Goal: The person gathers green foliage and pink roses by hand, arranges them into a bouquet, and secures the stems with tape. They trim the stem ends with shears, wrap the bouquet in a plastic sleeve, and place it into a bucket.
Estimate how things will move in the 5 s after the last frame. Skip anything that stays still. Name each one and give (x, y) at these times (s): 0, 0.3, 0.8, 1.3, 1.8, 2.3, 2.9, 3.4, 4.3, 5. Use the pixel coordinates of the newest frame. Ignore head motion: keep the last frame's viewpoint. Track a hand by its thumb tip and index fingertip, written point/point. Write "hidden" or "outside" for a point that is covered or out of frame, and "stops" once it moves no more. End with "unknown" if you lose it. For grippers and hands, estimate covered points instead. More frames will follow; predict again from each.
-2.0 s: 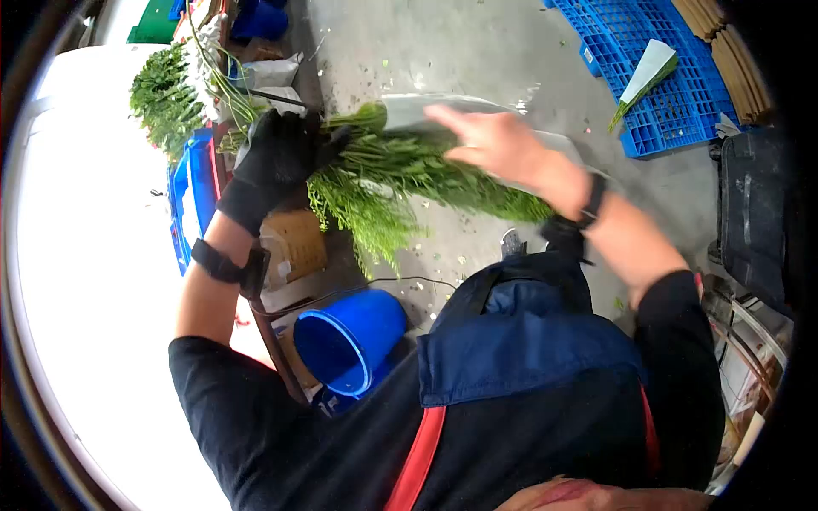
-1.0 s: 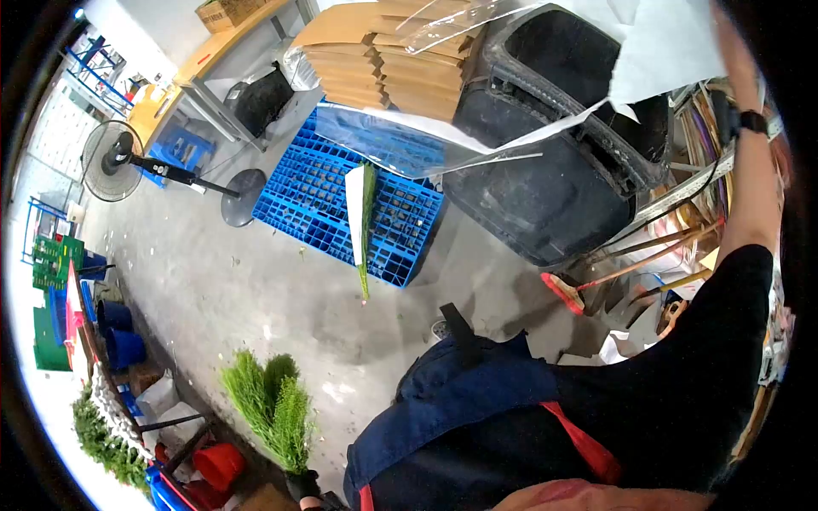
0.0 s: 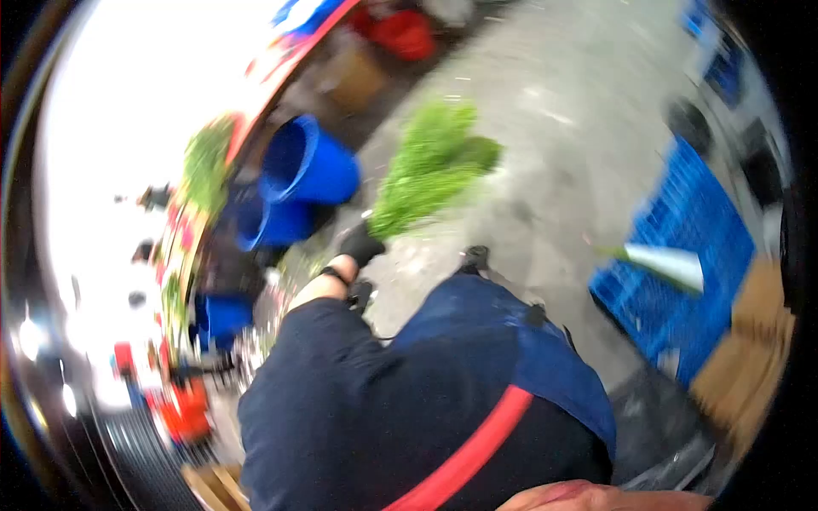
large bundle of feathery green foliage: (435, 183) (385, 182) (228, 196) (176, 217) (198, 214) stops
bouquet of green foliage and roses: (415, 160) (341, 181) (206, 224) (177, 219) (191, 228) (178, 284) (191, 329) (189, 309) (159, 252) (191, 215)
pale-handled scissors: hidden hidden hidden hidden hidden hidden (178, 254) (178, 254) (180, 261) (202, 253)
left hand: (381, 247)/(379, 231) (347, 265)/(342, 254) (228, 272)/(229, 268) (189, 231)/(184, 232) (200, 238)/(196, 239) (185, 289)/(186, 289) (193, 333)/(194, 333) (187, 316)/(187, 314) (163, 261)/(166, 260) (192, 223)/(191, 217)
right hand: (645, 331)/(649, 323) (642, 234)/(645, 226) (426, 130)/(422, 122) (334, 160)/(339, 159) (210, 214)/(211, 212) (191, 267)/(193, 267) (174, 265)/(176, 264) (176, 253)/(175, 250) (179, 264)/(180, 261) (199, 253)/(205, 256)

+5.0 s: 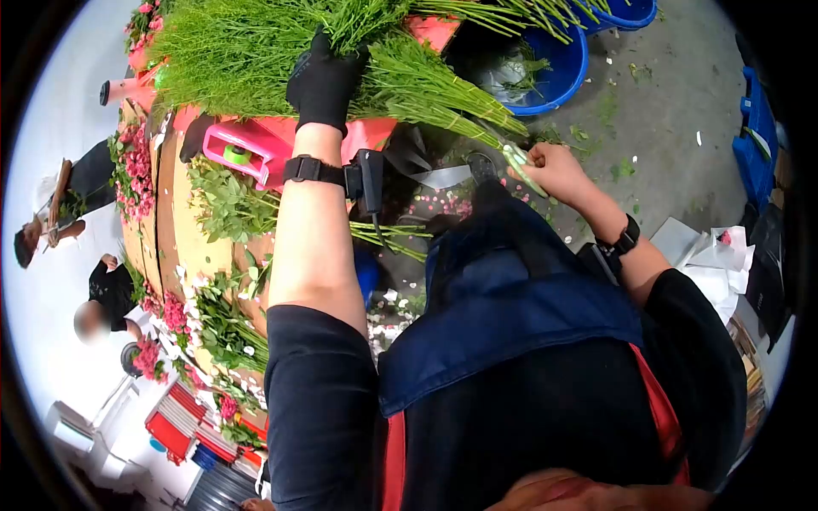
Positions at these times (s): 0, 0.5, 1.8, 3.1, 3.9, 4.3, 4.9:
bouquet of green foliage and roses: (345, 23) (350, 28) (345, 32) (347, 28) (159, 364) (221, 303) (243, 280)
pale-handled scissors: (519, 164) (505, 152) (526, 124) (529, 120) (333, 155) stops
left hand: (367, 52)/(325, 38) (365, 51)/(328, 34) (352, 67)/(332, 53) (347, 78)/(327, 63) (165, 367)/(150, 348) (197, 311)/(198, 300) (241, 271)/(245, 264)
right hand: (515, 171)/(534, 171) (504, 155)/(526, 151) (513, 118)/(538, 136) (519, 116)/(548, 132) (335, 166)/(337, 157) (462, 89)/(473, 90) (454, 124)/(443, 91)

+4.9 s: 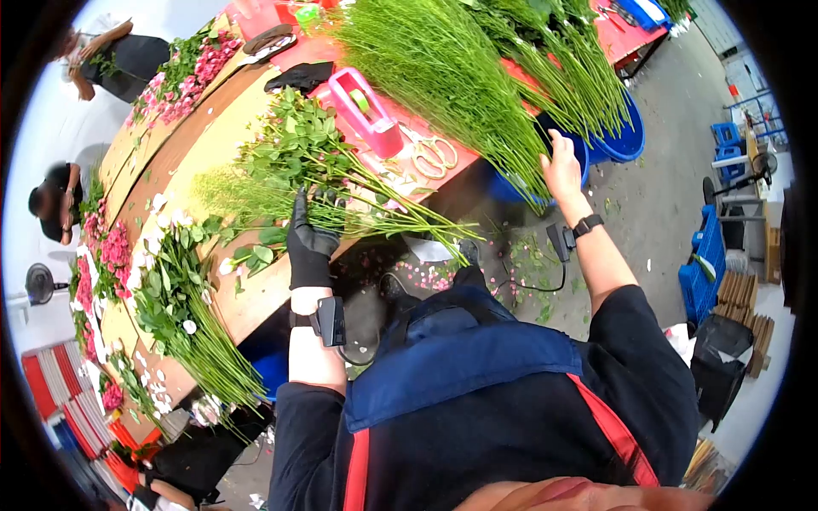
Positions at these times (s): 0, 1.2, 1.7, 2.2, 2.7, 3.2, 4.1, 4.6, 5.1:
bouquet of green foliage and roses: (294, 204) (292, 196) (294, 195) (288, 206) (250, 273) (219, 370) (216, 296) (255, 273) (274, 272)
leafy pale rose stems: (266, 253) (266, 253) (266, 253) (266, 253) (275, 227) (246, 221) (241, 232) (265, 237) hidden
left hand: (300, 195)/(310, 189) (305, 191)/(315, 187) (311, 194)/(320, 189) (320, 216)/(329, 203) (295, 276)/(300, 261) (269, 362)/(280, 338) (238, 284)/(247, 269) (305, 283)/(307, 266) (292, 262)/(304, 259)
right hand: (545, 155)/(552, 132) (538, 130)/(544, 125) (579, 106)/(580, 100) (427, 240)/(420, 231) (352, 259)/(359, 247) (287, 230)/(291, 226) (297, 250)/(298, 246) (336, 277)/(339, 272) (353, 292)/(361, 289)

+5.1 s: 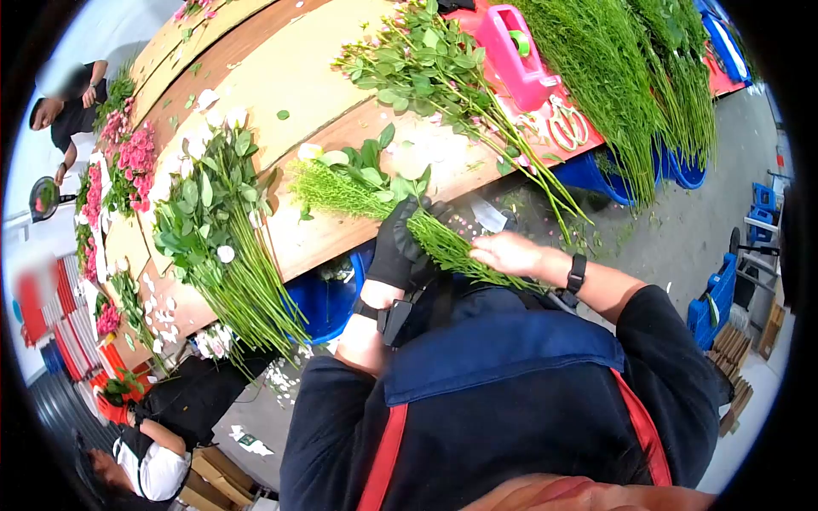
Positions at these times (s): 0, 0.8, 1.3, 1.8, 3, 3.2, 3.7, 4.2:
bouquet of green foliage and roses: (381, 204) (364, 190) (354, 193) (351, 207) (239, 380) (232, 380) (232, 363) (236, 365)
pink spray rose stems: (435, 77) (466, 30) (440, 39) (387, 131) hidden hidden hidden hidden
few long-stemmed white roses: hidden hidden hidden hidden (225, 184) (243, 180) (252, 168) (257, 152)
left hand: (409, 198)/(426, 198) (405, 195)/(424, 194) (396, 193)/(418, 186) (394, 222)/(405, 202) (260, 375)/(267, 376) (252, 376)/(263, 380) (254, 362)/(262, 365) (264, 362)/(269, 364)
right hand: (476, 248)/(481, 246) (541, 121)/(542, 114) (525, 148)/(525, 147) (490, 231)/(485, 225) (250, 235)/(258, 230) (257, 227)/(261, 225) (258, 221)/(269, 220) (258, 210)/(273, 205)

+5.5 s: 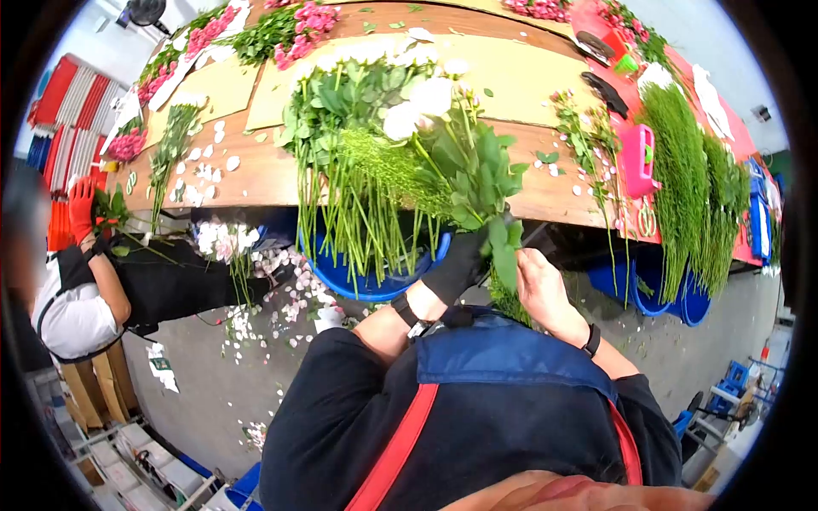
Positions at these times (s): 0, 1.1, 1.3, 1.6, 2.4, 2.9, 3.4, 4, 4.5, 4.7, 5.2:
bouquet of green foliage and roses: (463, 179) (633, 195) (622, 196) (613, 166) (623, 187) (649, 189) (617, 168) (646, 233) (638, 235) (632, 232) (606, 210)
left hand: (489, 219)/(507, 214) (665, 244)/(663, 236) (651, 225)/(650, 215) (629, 194)/(629, 187) (656, 208)/(647, 198) (684, 216)/(670, 205) (655, 192)/(651, 185) (669, 227)/(652, 233) (669, 241)/(645, 233) (661, 250)/(647, 231) (635, 243)/(628, 231)
right hand: (516, 269)/(516, 254) (679, 257)/(672, 249) (680, 194)/(676, 193) (671, 189)/(669, 190) (667, 180)/(668, 186) (672, 191)/(676, 178) (655, 202)/(652, 207) (660, 234)/(659, 223) (655, 237)/(652, 241) (655, 239)/(651, 245) (671, 257)/(676, 238)

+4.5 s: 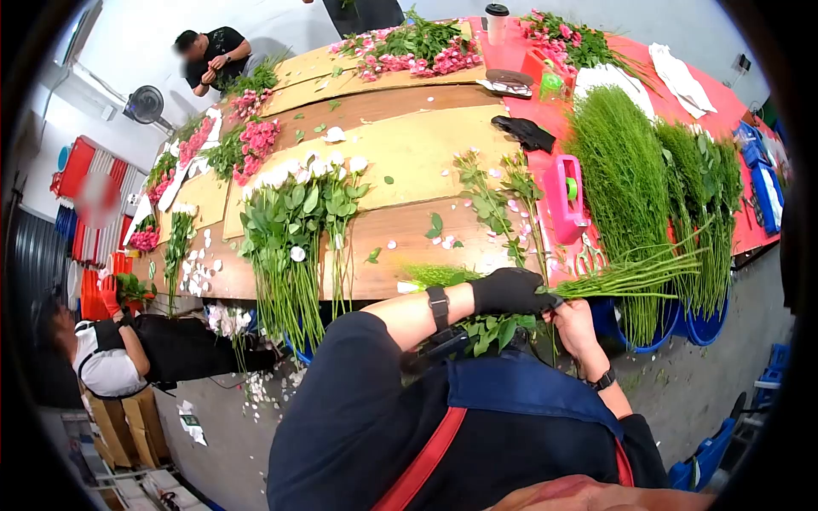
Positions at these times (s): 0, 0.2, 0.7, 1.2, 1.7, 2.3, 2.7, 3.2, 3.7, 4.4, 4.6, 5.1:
bouquet of green foliage and roses: (511, 307) (504, 305) (492, 279) (646, 248) (718, 372) (724, 303) (766, 204) (737, 200) (756, 203) (779, 311) (758, 358) (744, 408)
bunch of finished pink rose bouquets: (709, 198) (709, 198) (709, 198) (709, 198) (709, 198) (709, 198) (709, 198) (709, 198) (740, 210) (776, 254) (778, 277) (778, 312)
left hand: (555, 307)/(534, 299) (543, 320)/(538, 295) (531, 309)/(526, 295) (562, 316)/(550, 301) (508, 244)/(491, 232) (729, 331)/(729, 329) (767, 231)/(757, 226) (736, 223)/(736, 214) (757, 231)/(754, 222) (765, 330)/(770, 316) (753, 366)/(752, 357) (750, 386)/(750, 377)
right hand: (551, 299)/(547, 305) (553, 301)/(548, 309) (564, 325)/(568, 300) (653, 348)/(658, 343) (679, 439)/(679, 440) (717, 365)/(725, 349) (749, 280)/(747, 276) (724, 223)/(720, 222) (753, 237)/(751, 226) (777, 302)/(779, 290) (772, 337)/(777, 328) unknown

